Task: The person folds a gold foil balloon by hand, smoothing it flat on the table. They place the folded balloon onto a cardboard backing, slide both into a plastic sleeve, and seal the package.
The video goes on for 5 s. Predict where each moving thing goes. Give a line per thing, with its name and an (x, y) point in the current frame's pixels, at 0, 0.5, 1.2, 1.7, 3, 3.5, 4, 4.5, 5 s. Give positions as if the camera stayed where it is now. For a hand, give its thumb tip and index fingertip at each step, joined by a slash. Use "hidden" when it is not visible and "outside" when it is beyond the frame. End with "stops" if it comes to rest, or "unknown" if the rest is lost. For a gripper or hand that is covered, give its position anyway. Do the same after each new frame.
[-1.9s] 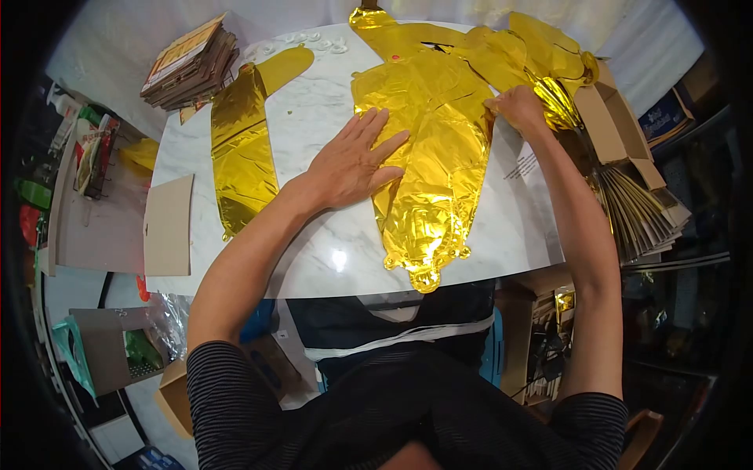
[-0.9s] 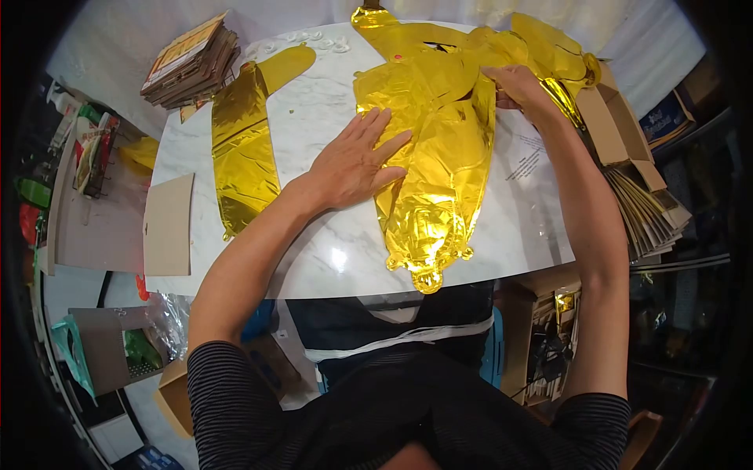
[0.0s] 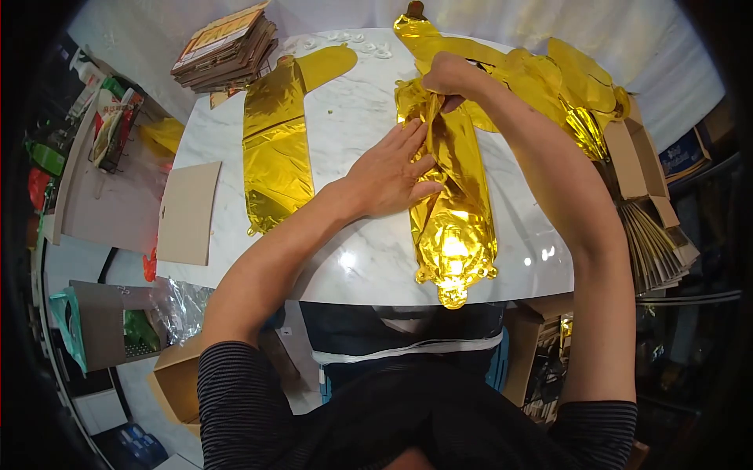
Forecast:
gold foil balloon: (451, 182) (455, 178) (449, 180) (448, 179) hidden (452, 191) (456, 197) (455, 187) (442, 181)
left hand: (437, 187)/(436, 150) (440, 187)/(448, 146) (440, 188)/(441, 139) (420, 175)/(427, 143) unknown
right hand: (425, 80)/(438, 91) (509, 147)/(499, 121) (466, 160)/(462, 131) (457, 167)/(460, 134) (520, 238)/(502, 205) (507, 242)/(497, 202) (503, 300)/(491, 264) (489, 195)/(484, 154) (463, 159)/(460, 123)

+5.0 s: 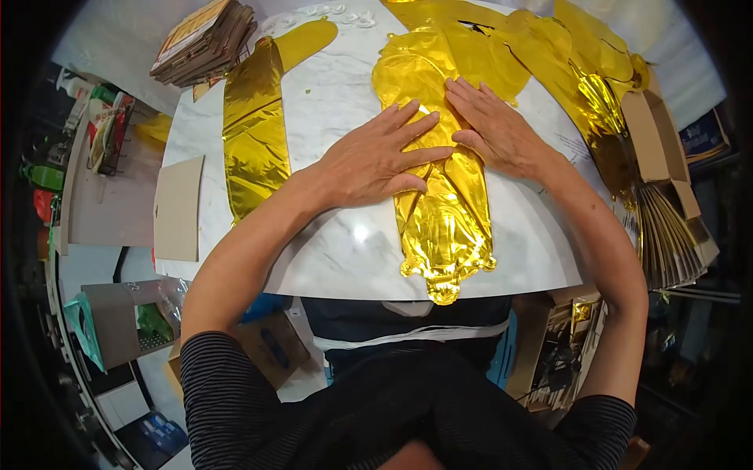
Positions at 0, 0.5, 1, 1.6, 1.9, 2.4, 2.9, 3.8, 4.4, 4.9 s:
right hand: (457, 133)/(452, 92) (445, 79)/(446, 46) (444, 90)/(442, 56) (481, 299)/(469, 221) (504, 245)/(490, 191) (449, 139)/(445, 104) (449, 129)/(446, 101) unknown

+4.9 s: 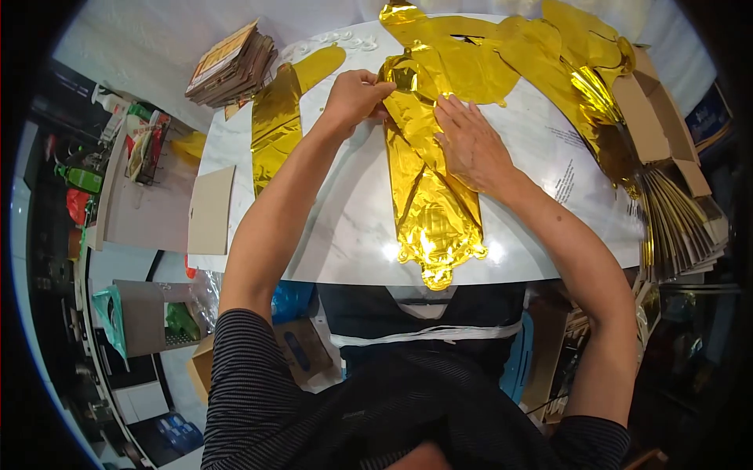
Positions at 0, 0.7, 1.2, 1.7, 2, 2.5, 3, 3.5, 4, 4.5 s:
left hand: (395, 88)/(385, 95) (393, 62)/(397, 68) (391, 72)/(397, 78) (401, 81)/(405, 86) (430, 84)/(421, 90) (441, 74)/(416, 84) (432, 84)/(414, 90) (428, 83)/(420, 78) (415, 94)/(408, 58) (422, 94)/(392, 76)

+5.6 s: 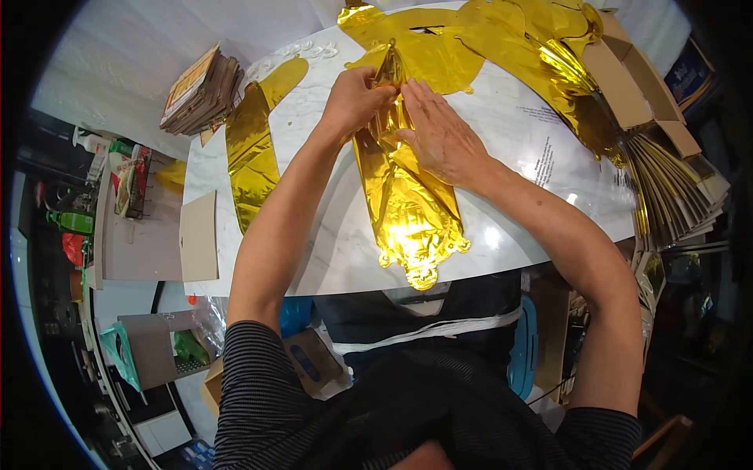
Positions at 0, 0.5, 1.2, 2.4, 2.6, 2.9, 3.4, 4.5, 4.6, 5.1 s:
gold foil balloon: (402, 162) (404, 163) (400, 162) (400, 164) (402, 163) (404, 166) (398, 163) (397, 162) (396, 162) (382, 105)
left hand: (391, 91)/(387, 85) (372, 98)/(358, 71) (354, 165)/(365, 140) (374, 186)/(378, 134) (377, 182)/(379, 123) (380, 182)/(381, 127) (379, 181)/(376, 126) (372, 174)/(373, 129) (367, 168)/(372, 132) (353, 161)/(367, 143)
right hand: (402, 132)/(408, 86) (398, 139)/(399, 107) (398, 140)/(387, 116) (397, 141)/(385, 117) (396, 142)/(386, 116) (398, 138)/(394, 109) (489, 165)/(458, 166) (441, 168)/(412, 161) (440, 168)/(412, 161) (415, 118)/(421, 121)

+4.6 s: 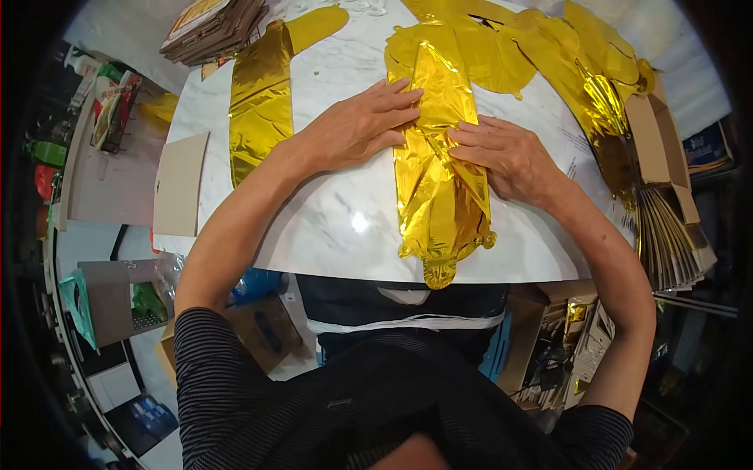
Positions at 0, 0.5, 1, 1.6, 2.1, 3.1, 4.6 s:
gold foil balloon: (438, 147) (440, 84) (431, 61) (432, 72) (431, 76) (440, 78) (432, 78)
left hand: (404, 145)/(417, 108) (392, 134)/(411, 119) (399, 131)/(401, 118) (409, 111)/(396, 81) (402, 110)/(385, 78) (395, 110)/(380, 110) (404, 124)/(395, 102)
right hand: (479, 165)/(456, 151) (472, 108)/(474, 113) (462, 80)/(478, 103) (459, 80)/(467, 103) (473, 119)/(474, 91) (479, 135)/(489, 127) (462, 118)/(484, 138)

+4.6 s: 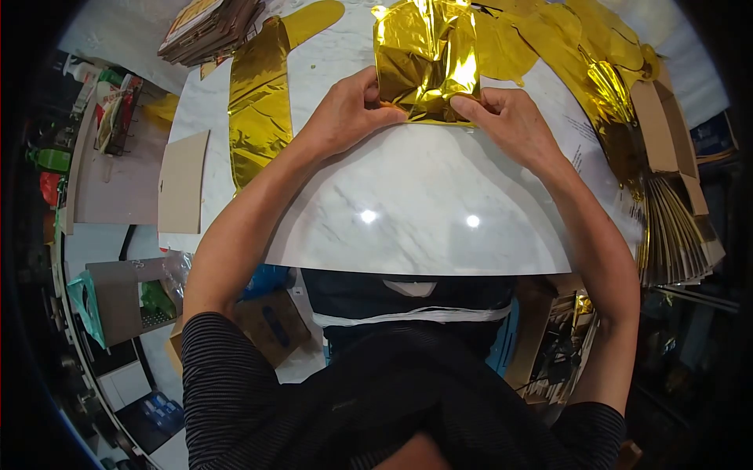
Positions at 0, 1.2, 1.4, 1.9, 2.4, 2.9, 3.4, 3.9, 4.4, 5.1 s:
left hand: (402, 114)/(392, 92) (400, 109)/(391, 81) (398, 107)/(385, 74) (384, 111)/(371, 78) (384, 103)/(379, 71) (421, 109)/(436, 76) (424, 113)/(440, 78) (441, 158)/(458, 102) (441, 159)/(460, 104) unknown
right hand: (461, 106)/(485, 126) (469, 126)/(497, 137) (471, 127)/(501, 137) (468, 124)/(506, 131) (471, 124)/(505, 126) (470, 121)/(504, 127) (474, 110)/(496, 121) (476, 109)/(494, 120) (483, 113)/(485, 110) (465, 50)/(481, 67)

